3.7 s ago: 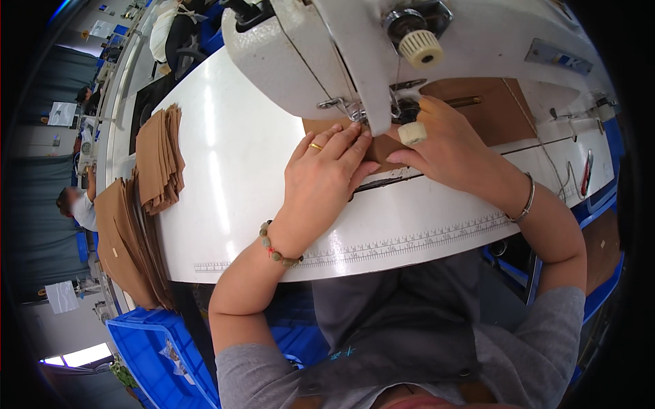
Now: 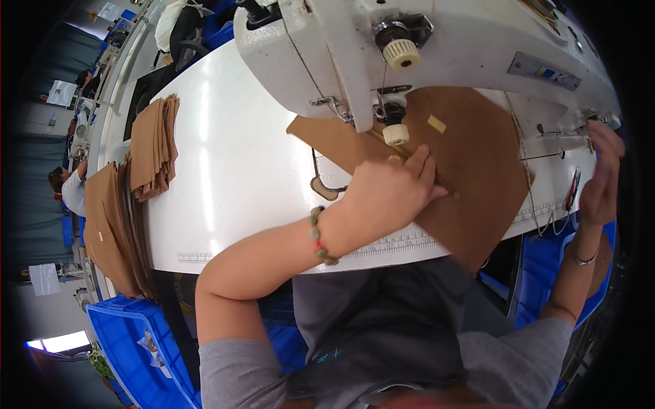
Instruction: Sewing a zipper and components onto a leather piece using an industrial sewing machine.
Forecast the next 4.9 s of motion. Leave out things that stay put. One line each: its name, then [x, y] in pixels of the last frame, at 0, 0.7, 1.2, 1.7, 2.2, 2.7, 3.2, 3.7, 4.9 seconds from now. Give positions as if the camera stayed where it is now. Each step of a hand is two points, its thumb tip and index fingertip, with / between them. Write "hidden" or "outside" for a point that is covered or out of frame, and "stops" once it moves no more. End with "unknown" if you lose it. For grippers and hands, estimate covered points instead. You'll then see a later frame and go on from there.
brown leather panel with zipper: [450, 169] [398, 213] [403, 216] [403, 214] [404, 212] [403, 211] [403, 207] [404, 197] [407, 189]
left hand: [433, 190]/[421, 159] [360, 195]/[352, 144] [365, 197]/[356, 146] [366, 196]/[360, 146] [371, 195]/[358, 146] [367, 190]/[360, 142] [364, 187]/[355, 142] [349, 187]/[348, 152] [379, 259]/[377, 238]
right hand: [593, 152]/[594, 133] [379, 203]/[376, 152] [381, 205]/[380, 154] [384, 201]/[383, 157] [383, 200]/[382, 157] [383, 195]/[380, 151] [385, 191]/[389, 138] [385, 289]/[369, 249] [518, 160]/[507, 134]

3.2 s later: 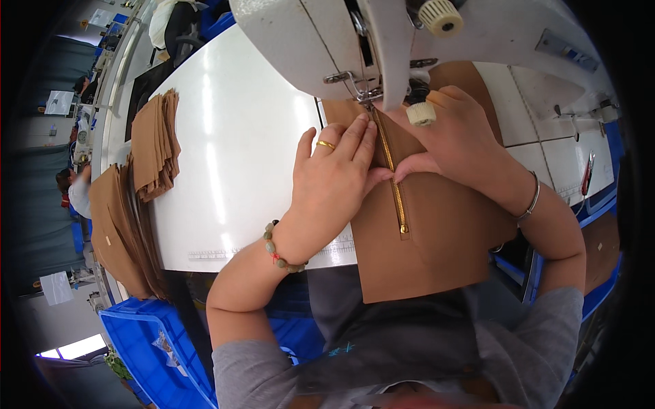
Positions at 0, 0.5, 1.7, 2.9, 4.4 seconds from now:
brown leather panel with zipper: [422, 192] [423, 182] [427, 174] [443, 157] [418, 179]
left hand: [380, 172]/[369, 125] [364, 173]/[361, 136] [399, 248]/[396, 227] [405, 248]/[398, 236] [384, 244]/[378, 183]
right hand: [402, 176]/[404, 120] [405, 279]/[388, 238] [537, 142]/[524, 115] [495, 152]/[488, 126] [412, 260]/[404, 233]

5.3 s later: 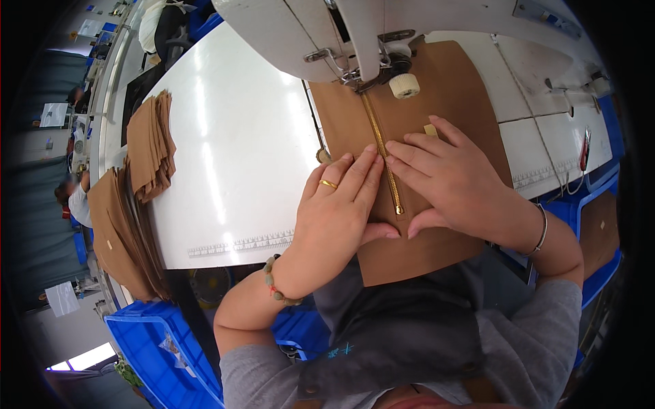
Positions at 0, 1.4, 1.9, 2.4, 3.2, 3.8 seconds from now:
brown leather panel with zipper: [411, 158] [405, 139] [404, 135] [402, 137] [395, 116] [396, 111]
left hand: [388, 232]/[375, 160] [378, 171]/[359, 100] [375, 192]/[367, 145] [376, 191]/[374, 145] [368, 143]/[359, 105] [372, 149]/[364, 111]
right hand: [413, 226]/[396, 158] [397, 170]/[381, 109] [402, 181]/[394, 141] [404, 185]/[393, 138] [388, 150]/[385, 104] [402, 109]/[389, 99]

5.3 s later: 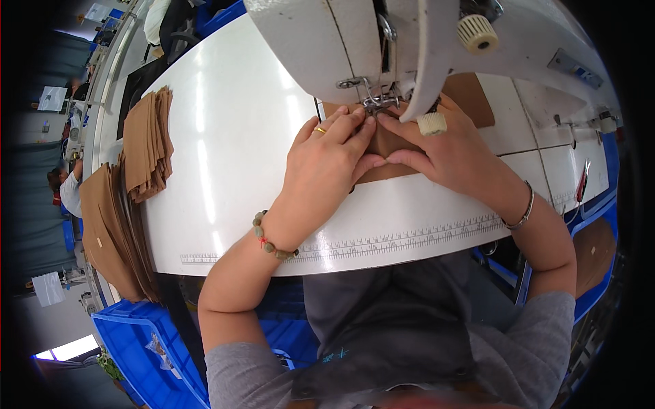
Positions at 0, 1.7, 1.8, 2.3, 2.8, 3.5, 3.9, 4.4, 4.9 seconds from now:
brown leather panel with zipper: [399, 133] [431, 159] [430, 159] [428, 158] [430, 155] [438, 153] [432, 150] [458, 135] [449, 133]
left hand: [379, 159]/[369, 123] [381, 181]/[369, 130] [380, 182]/[369, 130] [380, 171]/[364, 126] [379, 169]/[365, 125] [381, 170]/[366, 125] [377, 166]/[364, 122] [380, 170]/[377, 125] [379, 171]/[369, 127]
right hand: [395, 157]/[389, 121] [399, 173]/[393, 134] [399, 173]/[393, 134] [394, 165]/[395, 131] [394, 163]/[396, 129] [431, 78]/[434, 75] [421, 128]/[448, 127] [257, 188]/[346, 38] [276, 270]/[282, 191]

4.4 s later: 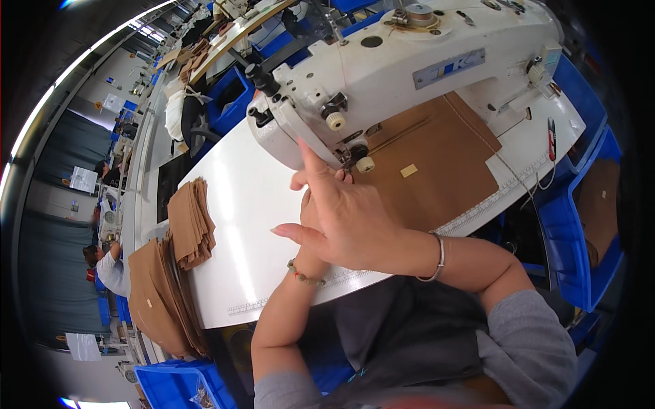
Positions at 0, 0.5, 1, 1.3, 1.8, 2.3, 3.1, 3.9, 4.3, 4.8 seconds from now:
brown leather panel with zipper: [414, 164] [409, 165] [406, 168] [406, 183] [431, 245] [427, 242] [427, 238] [500, 175] [599, 198] [602, 209]
red-handled thread snips: [552, 140] [552, 140] [552, 140] [557, 133] [480, 155] [390, 172] [517, 125] [557, 147] [557, 147] [533, 139]
left hand: [365, 210]/[355, 179] [367, 211]/[351, 182] [389, 247]/[374, 205] [369, 248]/[377, 223] [390, 308]/[403, 286] [395, 305]/[407, 288] [389, 302]/[402, 290] [371, 332]/[364, 316] outside outside
right hand: [278, 229]/[301, 137] [292, 267]/[287, 219] [510, 138]/[513, 134] [559, 141]/[558, 128] [485, 163]/[484, 146] [401, 175]/[401, 164] [519, 132]/[522, 122] [578, 182]/[578, 182] unknown

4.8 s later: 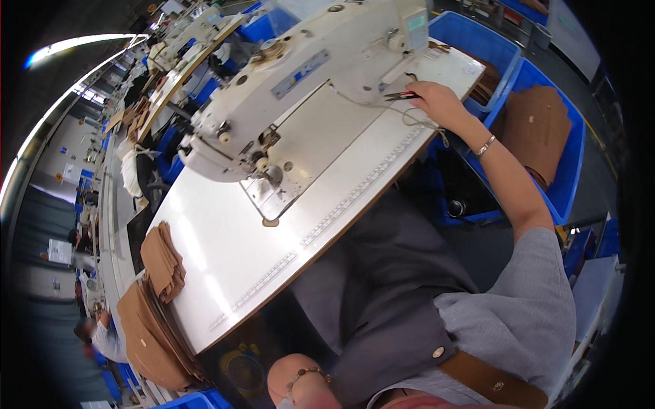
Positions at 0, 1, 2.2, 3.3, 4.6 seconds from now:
red-handled thread snips: [403, 96] [288, 201] [306, 185] [303, 194] [228, 248]
clear plastic bag of zippers: outside outside outside [178, 400] [250, 252]
left hand: outside outside outside [118, 401]/[127, 401] [282, 269]/[266, 269]
right hand: [415, 99]/[413, 94] [329, 175]/[325, 166] [333, 152]/[326, 149] [325, 160]/[325, 158] [301, 223]/[289, 210]

